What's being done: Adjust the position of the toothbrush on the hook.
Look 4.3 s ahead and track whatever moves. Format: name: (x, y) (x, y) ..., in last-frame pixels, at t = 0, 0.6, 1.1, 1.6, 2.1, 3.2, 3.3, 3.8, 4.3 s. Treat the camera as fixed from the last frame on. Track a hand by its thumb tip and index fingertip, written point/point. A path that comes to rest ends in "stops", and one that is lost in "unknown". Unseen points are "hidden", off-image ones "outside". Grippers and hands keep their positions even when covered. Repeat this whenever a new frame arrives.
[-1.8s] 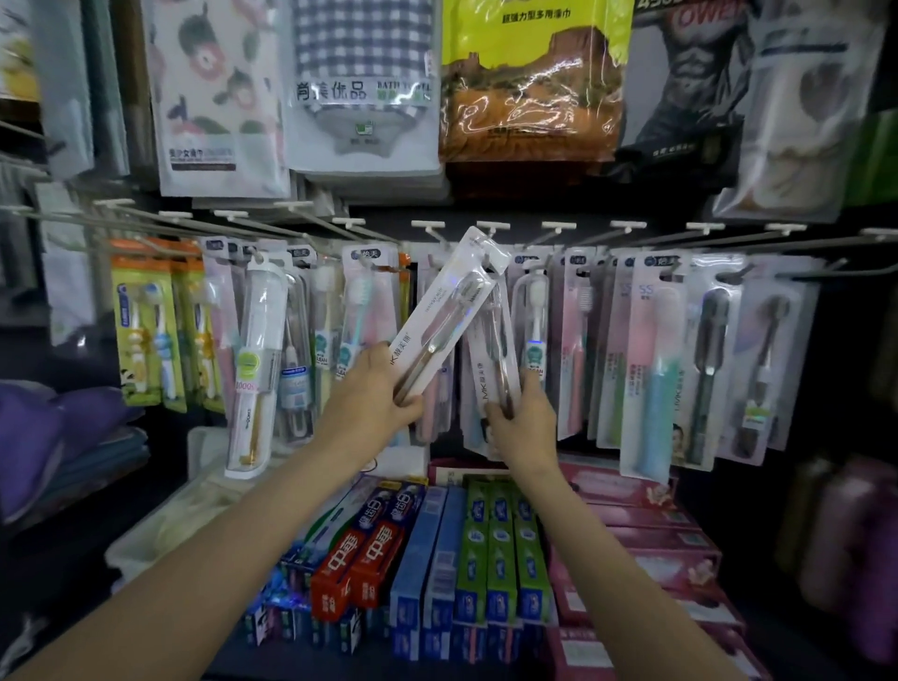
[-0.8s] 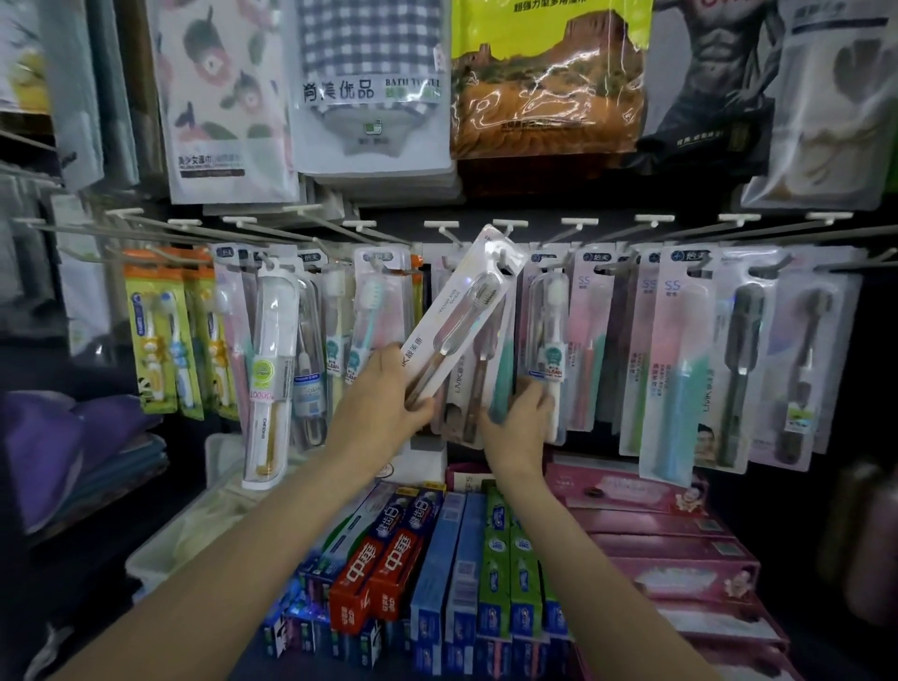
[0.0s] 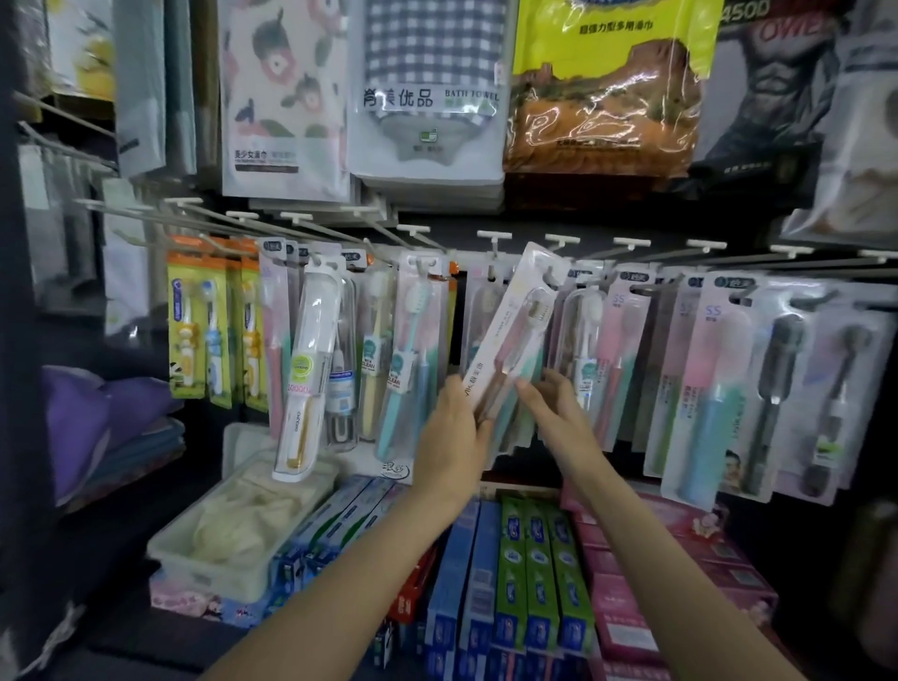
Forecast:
brown toothbrush in white pack: (512, 337) (497, 324) (499, 324) (498, 324) (512, 336) (556, 370) (556, 373) (541, 372) (541, 371)
brown toothbrush in white pack: (544, 390) (558, 403) (558, 403) (558, 403) (558, 403) hidden hidden hidden hidden
pink toothbrush in pastel pack: hidden (542, 371) (532, 383) (535, 363) (585, 366) (781, 465) (794, 471) (736, 385) (696, 371)
left hand: (490, 412)/(474, 382) (454, 395)/(442, 352) (456, 394)/(442, 354) (452, 393)/(441, 353) (499, 416)/(471, 355) (533, 399)/(542, 309) (535, 397)/(539, 306) (506, 387)/(532, 299) (507, 391)/(538, 301)
right hand: (515, 378)/(538, 364) (533, 416)/(552, 388) (525, 369)/(514, 383) (524, 388)/(538, 382) (576, 374)/(595, 329) (726, 463)/(729, 404) (726, 458)/(731, 401) (679, 377)/(680, 330) (665, 389)/(684, 356)

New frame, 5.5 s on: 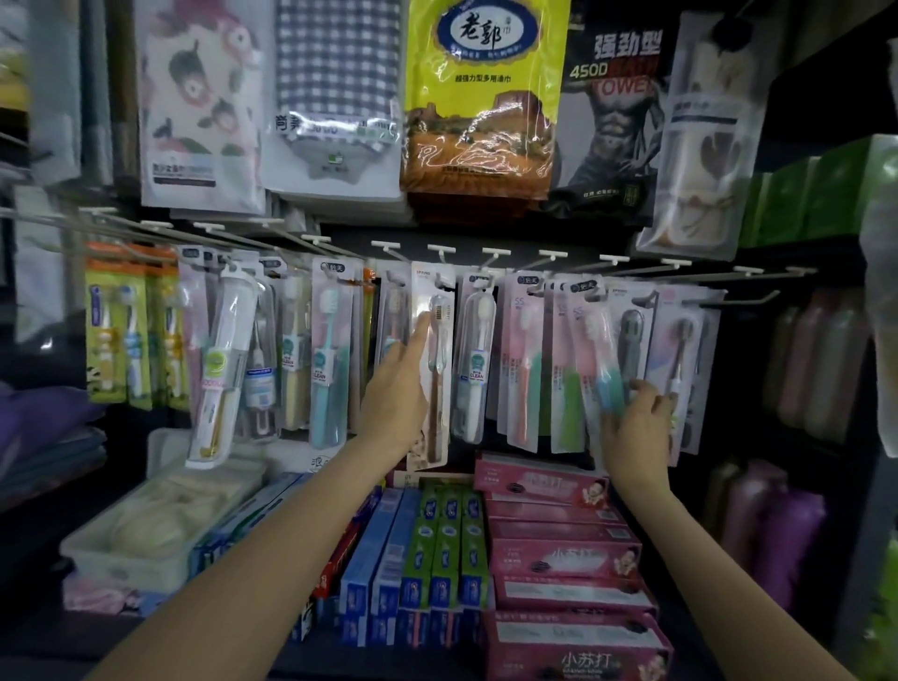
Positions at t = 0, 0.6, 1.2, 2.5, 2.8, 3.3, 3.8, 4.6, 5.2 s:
brown toothbrush in white pack: (434, 362) (416, 354) (424, 360) (428, 369) (430, 371) (423, 361) stops
white toothbrush in clear case: (477, 359) (480, 349) (482, 364) (511, 366) (519, 364) (450, 347) (294, 350) (271, 346) (289, 339)
gold toothbrush in case with green sticker: (222, 365) (222, 365) (222, 365) (222, 365) (222, 365) (222, 365) (231, 363) (205, 363) (273, 362)
pink toothbrush in pastel pack: (196, 323) (196, 323) (196, 323) (196, 323) (196, 323) (196, 323) (196, 323) (196, 323) (189, 342)
blue toothbrush in pastel pack: (600, 368) (573, 363) stops
left hand: (408, 379)/(421, 303) (382, 366)/(407, 298) (401, 365)/(416, 304) (396, 374)/(420, 302) (395, 377)/(419, 303) (331, 394)/(351, 337) (228, 398)/(213, 376) (190, 402)/(192, 371) (174, 394)/(173, 363)
right hand: (611, 419)/(633, 386) (462, 402)/(490, 371) (464, 424)/(468, 400) (518, 427)/(515, 404) (525, 423)/(525, 397) (464, 410)/(467, 390) (299, 380)/(297, 389) (262, 386)/(269, 377) (258, 380)/(281, 355)

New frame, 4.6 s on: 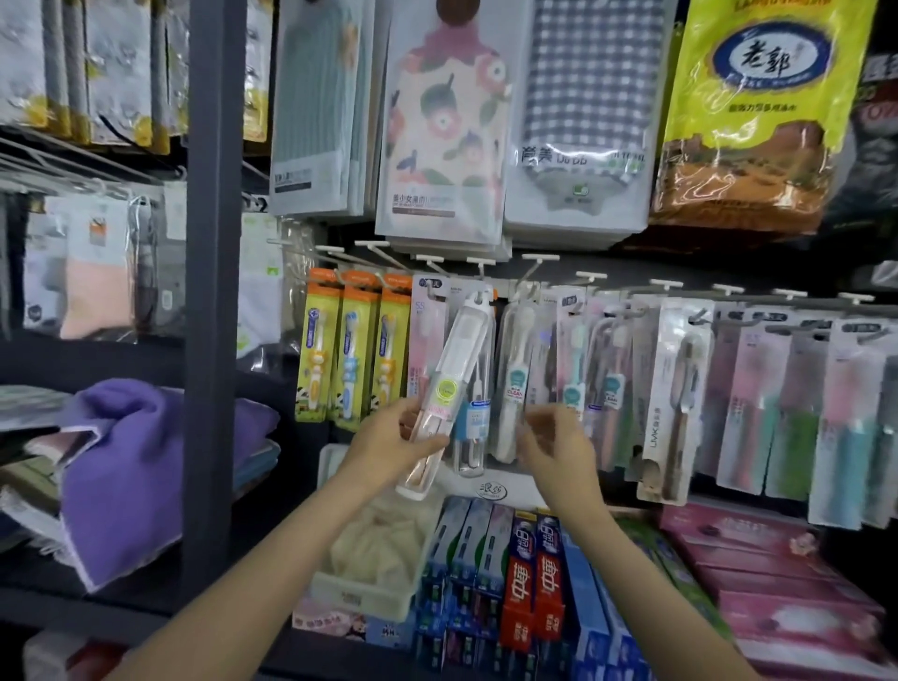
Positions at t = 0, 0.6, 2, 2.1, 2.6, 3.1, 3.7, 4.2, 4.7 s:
gold toothbrush in case with green sticker: (446, 393) (516, 395) hidden hidden (487, 397) stops
pink toothbrush in pastel pack: (425, 344) (427, 371) (437, 429) (483, 427) (848, 518) (795, 427) (771, 407) stops
blue toothbrush in pastel pack: (847, 421) (847, 421) (847, 421) (847, 421) (847, 421) (847, 421) (864, 423) (844, 422) outside
left hand: (448, 435)/(433, 401) (420, 424)/(408, 391) (435, 457)/(435, 432) (488, 461)/(487, 432) (679, 446)/(637, 414) (670, 426)/(654, 418) (663, 427)/(666, 439) (659, 425)/(651, 428) (647, 425)/(641, 421)
right hand: (518, 422)/(521, 413) (514, 415)/(522, 388) (479, 394)/(486, 380) (495, 411)/(507, 382) (844, 483)/(821, 464) (825, 399)/(812, 376) outside/(864, 416) (817, 438)/(825, 420) (891, 453)/(892, 423)

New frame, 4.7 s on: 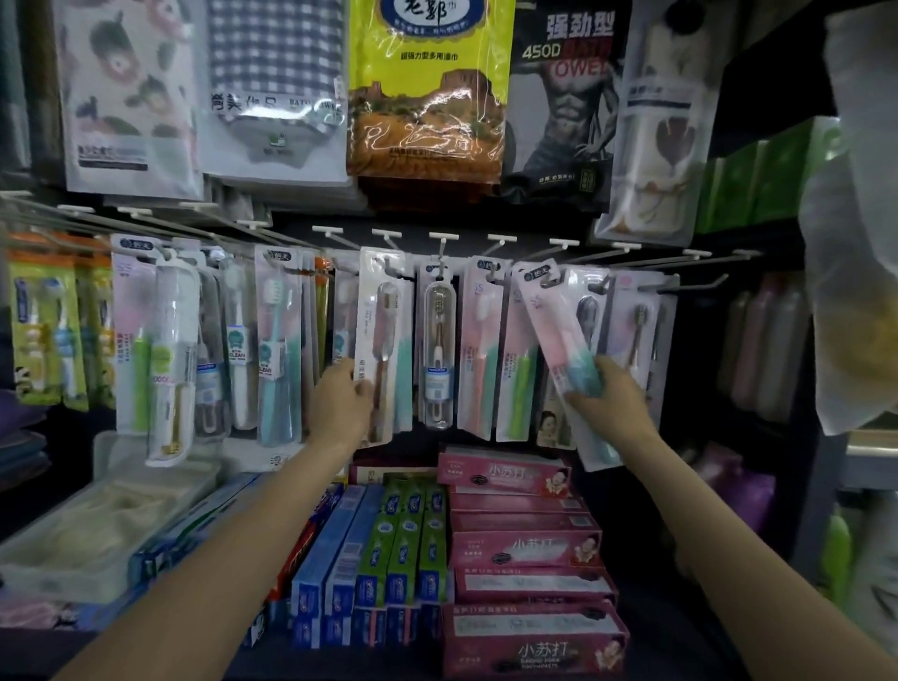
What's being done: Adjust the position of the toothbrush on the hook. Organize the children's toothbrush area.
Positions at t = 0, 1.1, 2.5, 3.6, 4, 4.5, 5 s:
brown toothbrush in white pack: (383, 345) (373, 328) (370, 330) (380, 340) stops
blue toothbrush in pastel pack: (568, 365) (488, 332) (558, 350) (515, 368) (515, 368) (515, 368) (536, 360)
green toothbrush in pastel pack: (133, 334) (133, 334) (133, 334) (106, 328) (137, 351) (585, 404) (629, 432)
left hand: (364, 379)/(363, 376) (458, 369)/(449, 356) (387, 407)/(393, 393) (59, 376)/(73, 375) (90, 418)/(60, 428) (458, 377)/(464, 366) (527, 374)/(516, 367)
right hand: (566, 387)/(578, 361) (534, 401)/(544, 384) (499, 394)/(514, 371) (155, 374)/(143, 360) (62, 346)/(84, 329) (556, 362)/(569, 345) (610, 403)/(611, 374)

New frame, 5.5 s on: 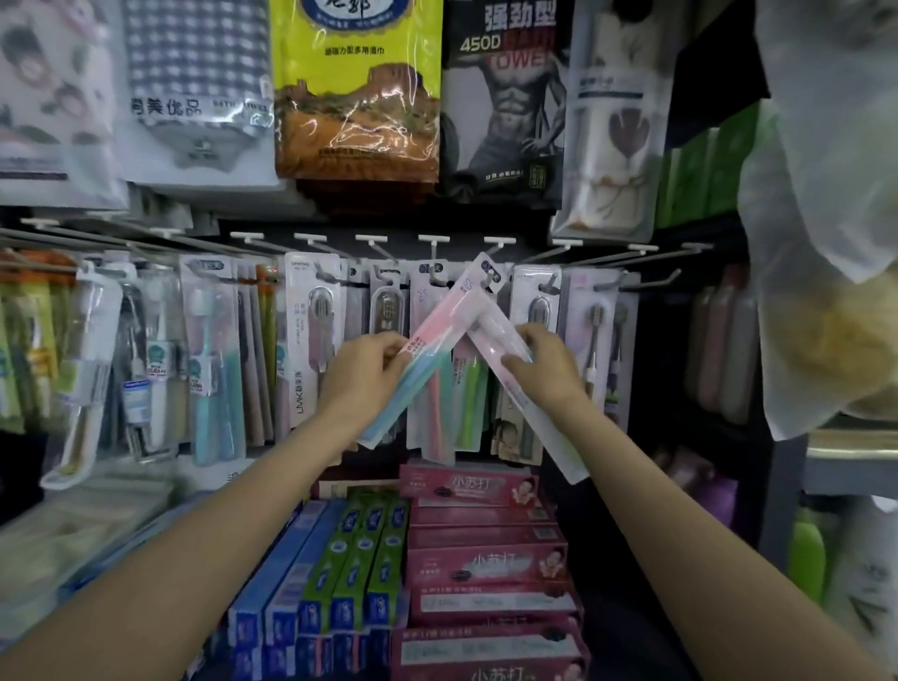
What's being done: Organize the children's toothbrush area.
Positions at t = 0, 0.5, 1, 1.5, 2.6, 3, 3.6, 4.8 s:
gold toothbrush in case with green sticker: (84, 376) (84, 376) (84, 376) (84, 376) (84, 376) (84, 376) (84, 376) (49, 376)
blue toothbrush in pastel pack: (432, 351) (426, 347) (429, 346) (449, 365) (429, 388) (487, 373) (481, 362) (481, 362)
green toothbrush in pastel pack: (523, 386) (537, 365) (533, 365) (556, 411) (508, 380) hidden hidden hidden
left hand: (408, 347)/(411, 339) (402, 340)/(407, 326) (402, 340)/(406, 324) (432, 366)/(431, 354) (410, 400)/(408, 385) (472, 387)/(460, 373) (368, 395)/(383, 372) (11, 442)/(42, 416)
right hand: (507, 349)/(506, 329) (520, 341)/(521, 323) (524, 348)/(529, 336) (524, 374)/(526, 348) (497, 360)/(511, 345) (547, 359)/(541, 354) (476, 366)/(467, 359) (34, 416)/(90, 393)

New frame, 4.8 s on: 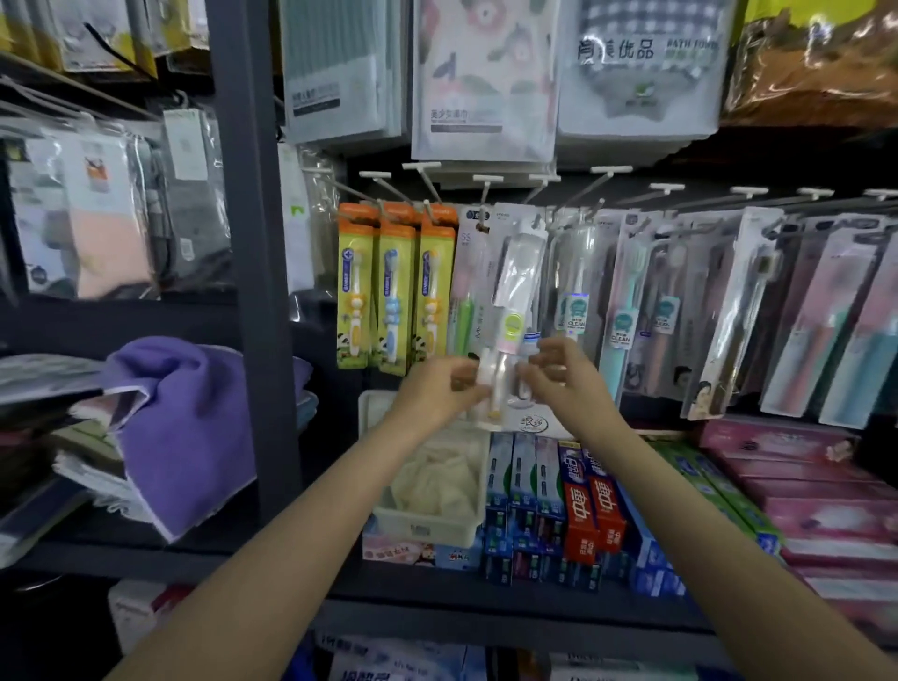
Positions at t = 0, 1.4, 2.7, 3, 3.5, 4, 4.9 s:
gold toothbrush in case with green sticker: (511, 326) (535, 322) stops
blue toothbrush in pastel pack: (870, 344) (870, 344) (870, 344) (870, 344) (870, 344) outside (871, 308)
green toothbrush in pastel pack: (469, 288) (448, 297) (705, 370) outside outside outside outside
left hand: (491, 385)/(487, 361) (415, 362)/(411, 368) (686, 340)/(661, 325) (897, 353)/(874, 328) (892, 341)/(854, 324) outside/(895, 327) (872, 296)/(858, 286)
right hand: (516, 362)/(533, 343) (438, 305)/(480, 283) (724, 388)/(721, 336) outside outside outside outside

